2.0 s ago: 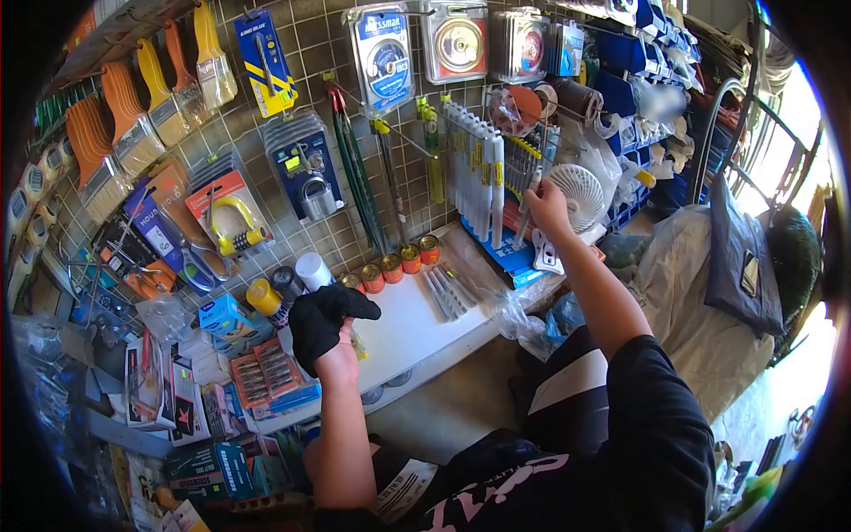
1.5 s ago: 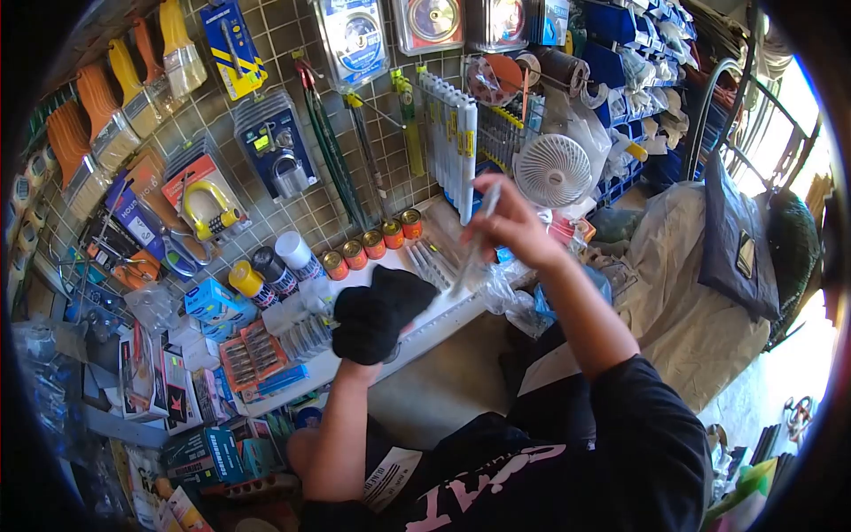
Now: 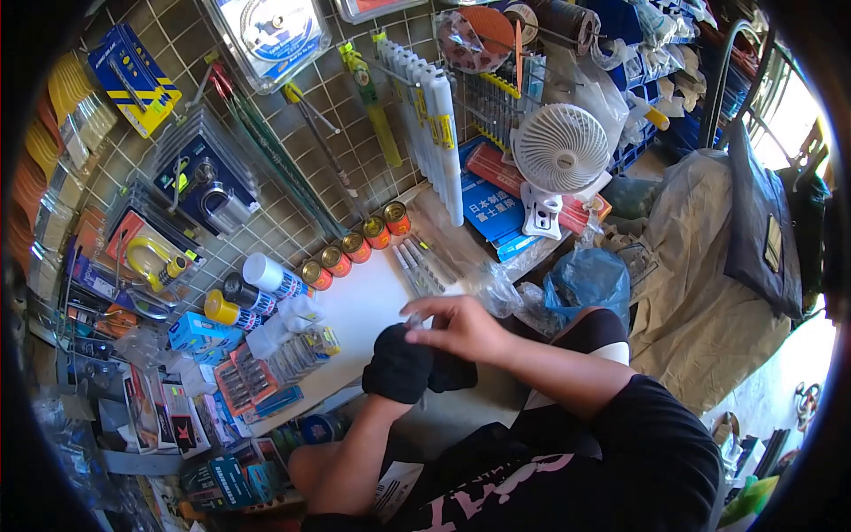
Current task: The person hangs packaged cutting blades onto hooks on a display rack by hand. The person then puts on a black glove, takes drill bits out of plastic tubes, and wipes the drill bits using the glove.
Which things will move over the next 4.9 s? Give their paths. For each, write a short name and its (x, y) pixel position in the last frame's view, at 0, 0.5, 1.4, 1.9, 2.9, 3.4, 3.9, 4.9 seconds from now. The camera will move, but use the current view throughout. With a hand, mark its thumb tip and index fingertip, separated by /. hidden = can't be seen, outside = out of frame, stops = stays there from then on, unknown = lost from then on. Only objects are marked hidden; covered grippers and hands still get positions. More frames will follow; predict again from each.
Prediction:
black cloth glove: (410, 362) (366, 348) (347, 346) (360, 344) (286, 336) (281, 344) (290, 335) (309, 323)
drill bit in clear tube: (416, 332) (366, 353) (367, 358) (357, 342) (391, 286) (399, 277) stops
left hand: (415, 339)/(409, 345) (331, 346)/(347, 326) (312, 336)/(340, 319) (353, 344)/(359, 319) (275, 331)/(278, 314) (268, 340)/(271, 323) (282, 325)/(304, 309) (297, 311)/(326, 301)
right hand: (415, 332)/(409, 305) (405, 379)/(403, 367) (413, 383)/(411, 380) (404, 371)/(392, 364) (403, 308)/(406, 291) (407, 298)/(407, 281) (516, 198)/(520, 215) (451, 101)/(458, 98)

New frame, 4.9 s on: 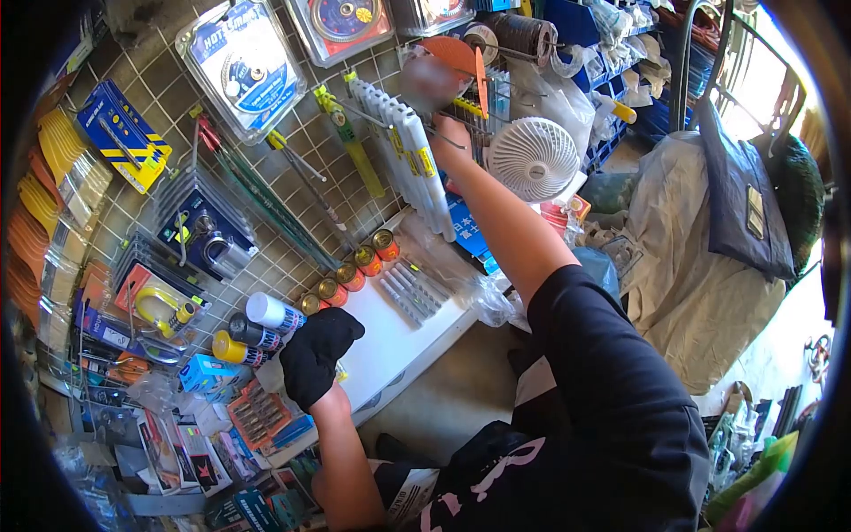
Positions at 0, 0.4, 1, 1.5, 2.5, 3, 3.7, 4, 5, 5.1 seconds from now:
black cloth glove: (318, 352) (326, 358) (333, 366) (339, 371) (409, 402) (391, 384) (396, 388) (365, 379) (424, 398) (421, 399)
drill bit in clear tube: hidden (448, 142) (462, 152) (508, 176) (436, 343) (424, 342) (428, 342) (425, 361) stops
left hand: (305, 343)/(331, 331) (306, 346)/(339, 330) (315, 356)/(338, 335) (326, 356)/(345, 332) (425, 379)/(411, 373) (407, 351)/(396, 352) (413, 369)/(401, 365) (392, 379)/(380, 370) (436, 371)/(426, 367) (441, 368)/(432, 362)
right hand: (423, 129)/(430, 124) (444, 147)/(453, 144) (453, 151)/(463, 149) (496, 164)/(508, 166) (426, 344)/(431, 336) (429, 327)/(433, 325) (430, 317)/(427, 311) (440, 318)/(436, 309) (426, 340)/(419, 334) (423, 347)/(424, 341)

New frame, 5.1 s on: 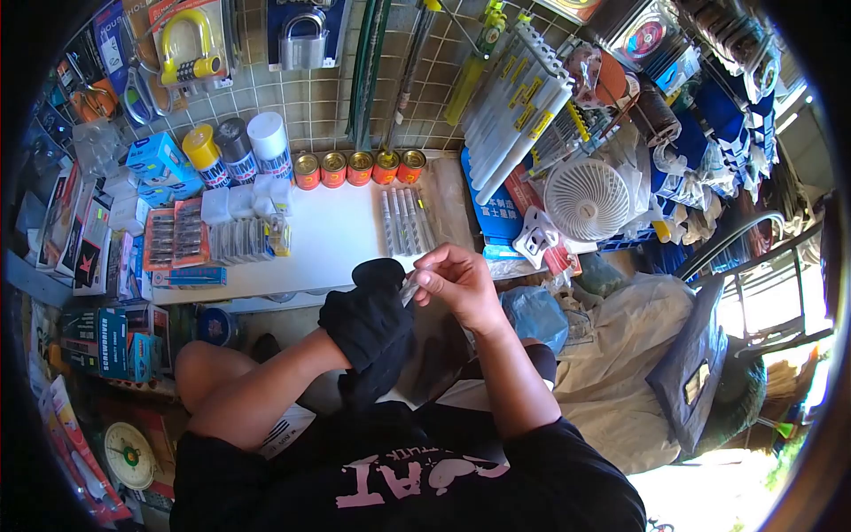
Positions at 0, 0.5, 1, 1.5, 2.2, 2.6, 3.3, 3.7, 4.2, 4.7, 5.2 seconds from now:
black cloth glove: (371, 326) (314, 260) (315, 265) (299, 264) (307, 262) (269, 230) (233, 225) (229, 224) (260, 232) (288, 259) (378, 360)
drill bit in clear tube: (408, 289) (334, 249) (340, 264) (346, 278) (343, 266) (351, 274) (380, 227) (385, 218) stops
drill bit in clear tube: hidden hidden hidden hidden hidden hidden hidden hidden hidden (571, 196) (409, 274)
left hand: (414, 307)/(407, 297) (350, 260)/(344, 256) (324, 247)/(318, 233) (335, 259)/(326, 236) (336, 273)/(325, 245) (299, 225)/(287, 187) (255, 202)/(242, 197) (205, 200)/(222, 197) (228, 204)/(246, 207) (256, 222)/(293, 220) (396, 351)/(393, 319)
right hand: (420, 275)/(420, 270) (367, 311)/(383, 299) (356, 332)/(342, 306) (362, 312)/(360, 299) (359, 304)/(345, 301) (370, 302)/(370, 292) (378, 241)/(378, 220) (377, 236)/(387, 229) (564, 163)/(584, 169) (583, 175)/(587, 187) (425, 264)/(425, 215)

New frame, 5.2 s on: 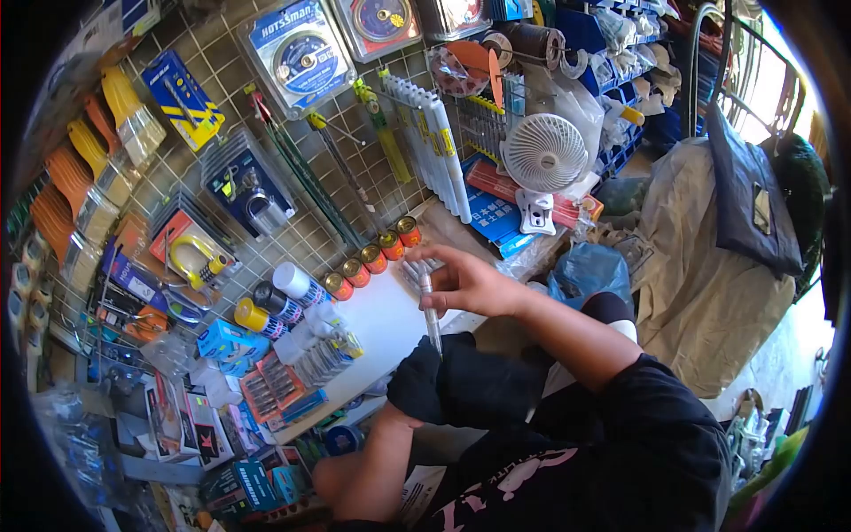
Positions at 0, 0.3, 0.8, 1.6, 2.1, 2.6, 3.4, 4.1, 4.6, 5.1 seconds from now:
black cloth glove: (452, 383) (421, 379) (423, 355) (440, 375) (393, 333) (370, 331) (367, 344) (333, 340) (445, 395) (381, 328)
drill bit in clear tube: (429, 310) (427, 327) (438, 316) (436, 327) (397, 345) (404, 352) (416, 341) (436, 322) (436, 300) (411, 288)
left hand: (461, 369)/(446, 348) (440, 352)/(423, 339) (446, 350)/(424, 330) (452, 351)/(452, 349) (395, 304)/(399, 301) (369, 317)/(359, 316) (395, 322)/(385, 328) (353, 312)/(337, 327) (430, 394)/(430, 397) (371, 328)/(361, 318)
right hand: (427, 297)/(409, 266) (448, 286)/(437, 283) (445, 282)/(458, 283) (436, 291)/(434, 292) (420, 319)/(442, 323) (418, 361)/(407, 362) (424, 360)/(433, 344) (430, 340)/(434, 331) (417, 304)/(407, 279) (397, 295)/(397, 292)

